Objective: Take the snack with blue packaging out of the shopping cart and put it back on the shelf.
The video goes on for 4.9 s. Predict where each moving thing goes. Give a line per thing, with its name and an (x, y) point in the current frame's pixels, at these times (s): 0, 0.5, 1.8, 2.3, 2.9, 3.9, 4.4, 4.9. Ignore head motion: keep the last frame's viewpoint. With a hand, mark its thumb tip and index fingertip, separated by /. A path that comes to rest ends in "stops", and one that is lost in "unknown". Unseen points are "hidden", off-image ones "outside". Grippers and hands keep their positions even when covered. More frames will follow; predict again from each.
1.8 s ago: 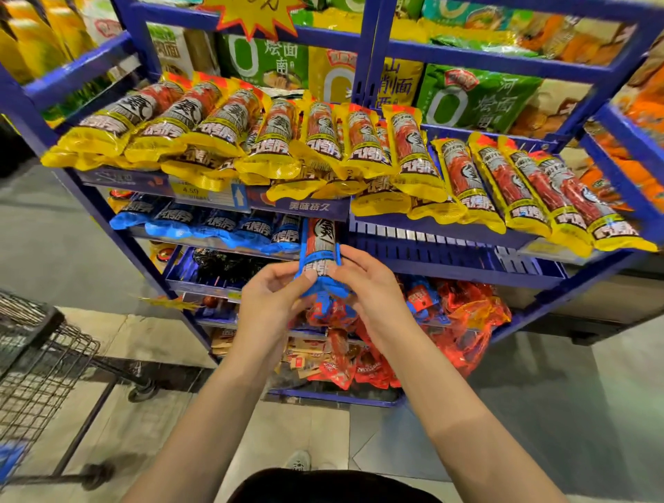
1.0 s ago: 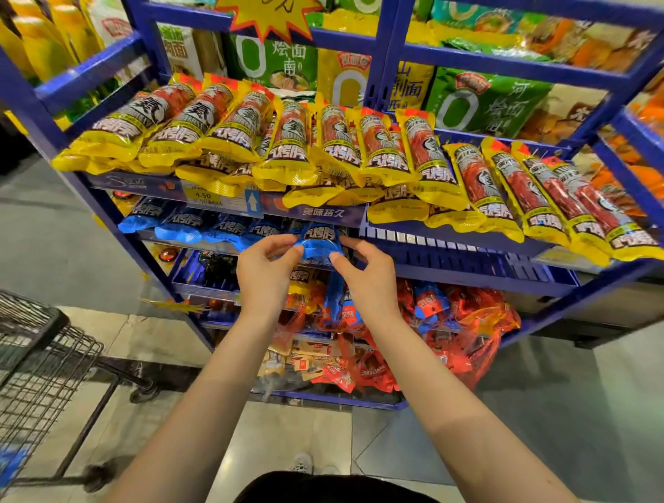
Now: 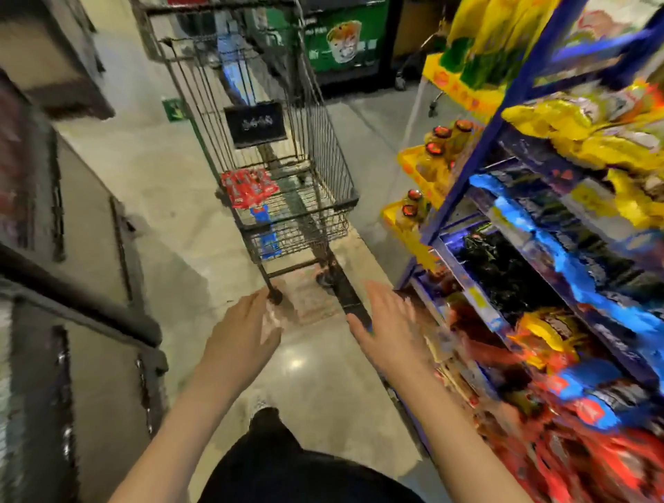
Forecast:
blue sausage snack pack: (265, 230) (265, 230) (265, 230) (263, 222) (277, 144) (491, 337) (523, 324) (552, 297)
left hand: (282, 324)/(267, 283) (209, 255)/(202, 234) (269, 226)/(257, 231) (275, 222)/(267, 226) (269, 140)/(272, 136) (435, 280)/(445, 276) (502, 165)/(498, 126) (495, 168)/(506, 124)
right hand: (349, 311)/(365, 277) (279, 258)/(297, 247) (281, 210)/(286, 211) (287, 203)/(292, 203) (284, 122)/(288, 134) (518, 337)/(527, 335) (553, 303)/(547, 296) (550, 284)/(566, 291)

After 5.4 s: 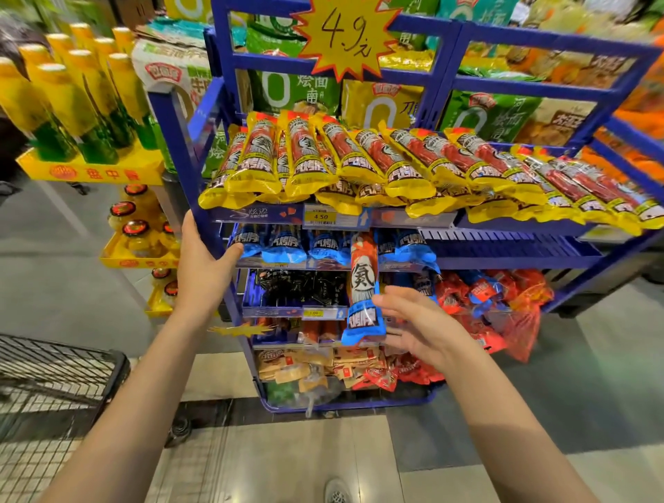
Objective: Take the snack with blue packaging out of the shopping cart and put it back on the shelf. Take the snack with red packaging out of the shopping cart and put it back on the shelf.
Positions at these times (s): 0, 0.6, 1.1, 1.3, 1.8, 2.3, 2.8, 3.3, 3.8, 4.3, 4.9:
blue sausage snack pack: (363, 282) (373, 249) stops
red sausage snack pack: outside outside outside outside outside outside outside outside outside outside (68, 420)
left hand: (242, 240)/(206, 202) (242, 240)/(205, 203) (231, 266)/(215, 249) (160, 356)/(134, 337) outside outside outside outside outside outside outside
right hand: (370, 306)/(378, 293) (368, 262)/(372, 261) (350, 283)/(343, 287) (268, 320)/(265, 317) outside outside outside outside outside outside (36, 474)/(55, 442)

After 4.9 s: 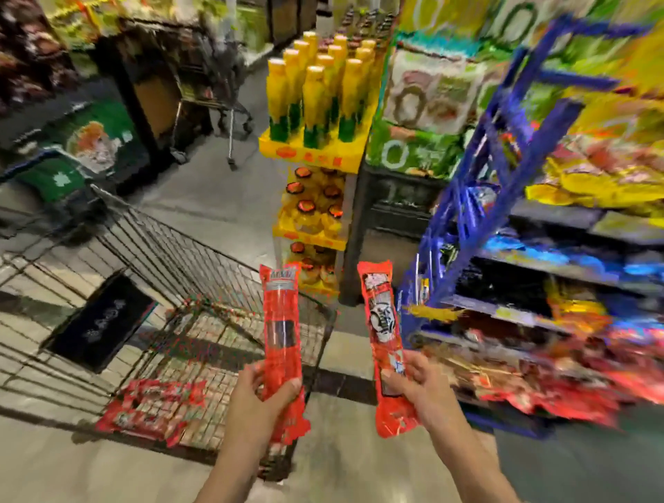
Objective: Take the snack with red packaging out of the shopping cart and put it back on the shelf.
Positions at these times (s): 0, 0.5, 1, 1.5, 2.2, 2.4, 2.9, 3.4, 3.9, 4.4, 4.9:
red sausage snack pack: (386, 347) outside outside outside outside outside outside outside outside outside outside
red sausage snack pack: (282, 351) (574, 383) outside outside outside outside outside outside outside outside outside
left hand: (303, 382)/(282, 366) (598, 431)/(583, 403) outside outside outside outside outside outside outside outside outside
right hand: (380, 380)/(384, 361) outside outside outside outside outside outside outside outside outside outside

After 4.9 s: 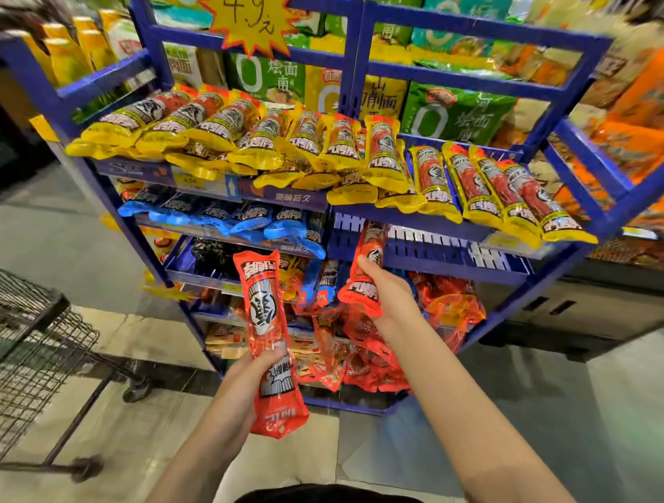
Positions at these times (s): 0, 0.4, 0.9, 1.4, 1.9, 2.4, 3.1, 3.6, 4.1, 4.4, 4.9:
red sausage snack pack: (366, 268) (360, 238) stops
red sausage snack pack: (269, 342) (273, 338) (293, 328) (331, 353) (375, 350) (418, 294) (389, 243) stops
left hand: (287, 349)/(291, 346) (290, 343)/(293, 339) (312, 357)/(309, 341) (321, 370)/(323, 344) (348, 289)/(336, 278) (304, 269)/(298, 228) (304, 267)/(298, 230) (285, 267)/(271, 229) (53, 473)/(5, 448) outside outside
right hand: (350, 257)/(356, 268) (357, 240)/(378, 241) (372, 244)/(380, 237) (368, 361)/(354, 327) (395, 407)/(388, 368) (420, 307)/(425, 296) (391, 242)/(399, 244) (404, 279)/(402, 278) (157, 374)/(164, 349) outside outside

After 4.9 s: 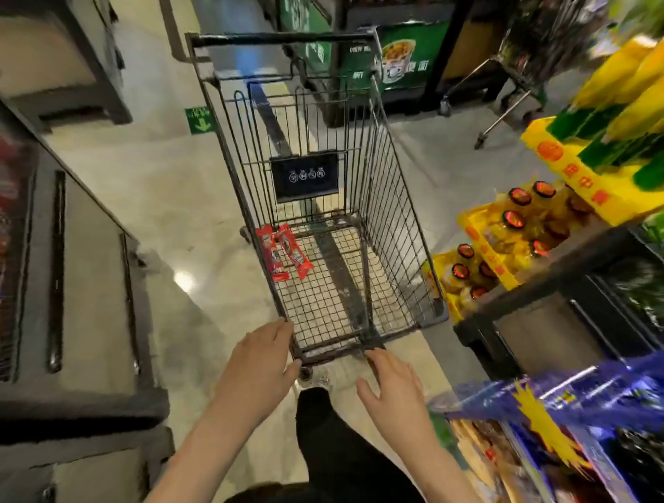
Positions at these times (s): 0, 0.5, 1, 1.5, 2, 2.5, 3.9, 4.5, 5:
red sausage snack pack: (273, 253) (273, 253) (273, 253) (270, 250) (277, 257) (306, 250) outside outside hidden
red sausage snack pack: (295, 251) (295, 251) (295, 251) (318, 264) (327, 265) (341, 255) outside outside hidden
left hand: (305, 348)/(298, 304) (305, 246)/(303, 233) (293, 237)/(288, 229) (292, 261)/(273, 250) (295, 265)/(278, 268) (322, 264)/(310, 256) outside unknown
right hand: (358, 374)/(363, 346) (313, 270)/(319, 262) (297, 250)/(298, 255) (325, 274)/(325, 270) (332, 280)/(333, 273) (343, 271)/(343, 264) outside unknown

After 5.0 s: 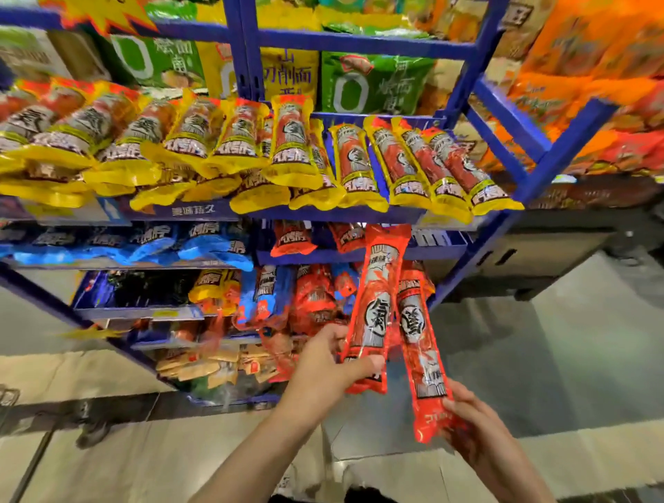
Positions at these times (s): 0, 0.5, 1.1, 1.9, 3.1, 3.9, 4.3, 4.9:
red sausage snack pack: (376, 306) (406, 273) (365, 247) (359, 239) (369, 243) stops
red sausage snack pack: (421, 353) (467, 333) (465, 327) (479, 330) (463, 333) (440, 278) (407, 253) (404, 239)
left hand: (384, 370)/(363, 344) (421, 292)/(405, 289) (378, 253)/(357, 267) (365, 250)/(360, 259) (425, 333)/(421, 331) (360, 275)/(345, 259) (336, 271)/(330, 233) (351, 268)/(353, 231)
right hand: (434, 408)/(422, 390) (481, 383)/(460, 368) (496, 378)/(453, 355) (499, 370)/(469, 350) (442, 375)/(438, 354) (431, 301)/(430, 276) (405, 256)/(407, 239) (404, 244)/(401, 226)

